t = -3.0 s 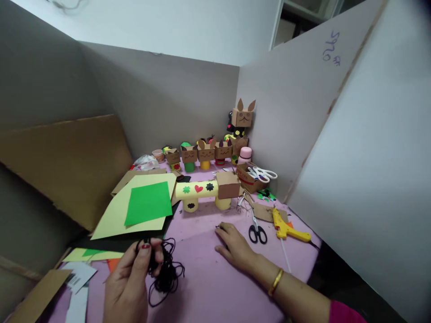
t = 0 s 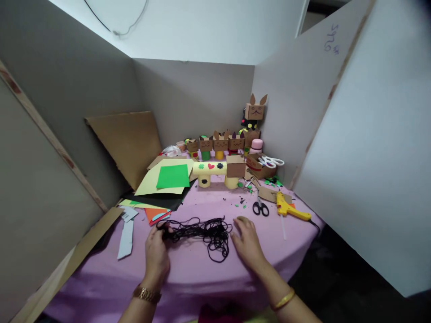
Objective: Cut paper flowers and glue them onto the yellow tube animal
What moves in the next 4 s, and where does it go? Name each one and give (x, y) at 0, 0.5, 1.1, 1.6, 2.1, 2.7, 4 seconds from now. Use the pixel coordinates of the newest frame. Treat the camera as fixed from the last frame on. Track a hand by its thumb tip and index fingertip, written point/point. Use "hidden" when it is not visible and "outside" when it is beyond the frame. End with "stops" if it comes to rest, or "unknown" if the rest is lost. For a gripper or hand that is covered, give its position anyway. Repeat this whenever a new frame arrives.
bundle of black yarn: (201, 233) (203, 230) (206, 230) (205, 232) (209, 251) (240, 251) (233, 252)
left hand: (167, 227)/(169, 226) (163, 223)/(163, 222) (167, 222)/(165, 219) (193, 239)/(193, 242) (178, 227)/(179, 234) (65, 230)/(60, 236) (150, 214)/(137, 202)
right hand: (233, 232)/(230, 224) (250, 219)/(251, 220) (250, 222)/(254, 216) (240, 230)/(238, 230) (235, 241)/(234, 253) (269, 215)/(268, 223) (220, 226)/(218, 231)

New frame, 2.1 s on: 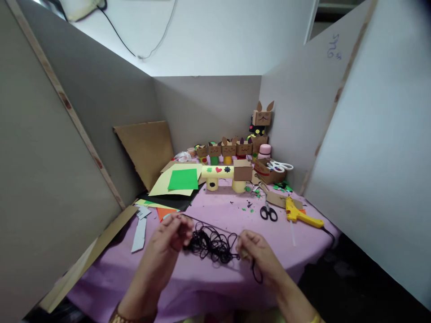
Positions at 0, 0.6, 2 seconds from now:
bundle of black yarn: (213, 244) (245, 249) (238, 250)
left hand: (185, 219)/(186, 226) (94, 219)/(90, 222) (161, 208)/(151, 197)
right hand: (238, 238)/(239, 251) (275, 217)/(275, 225) (226, 225)/(223, 230)

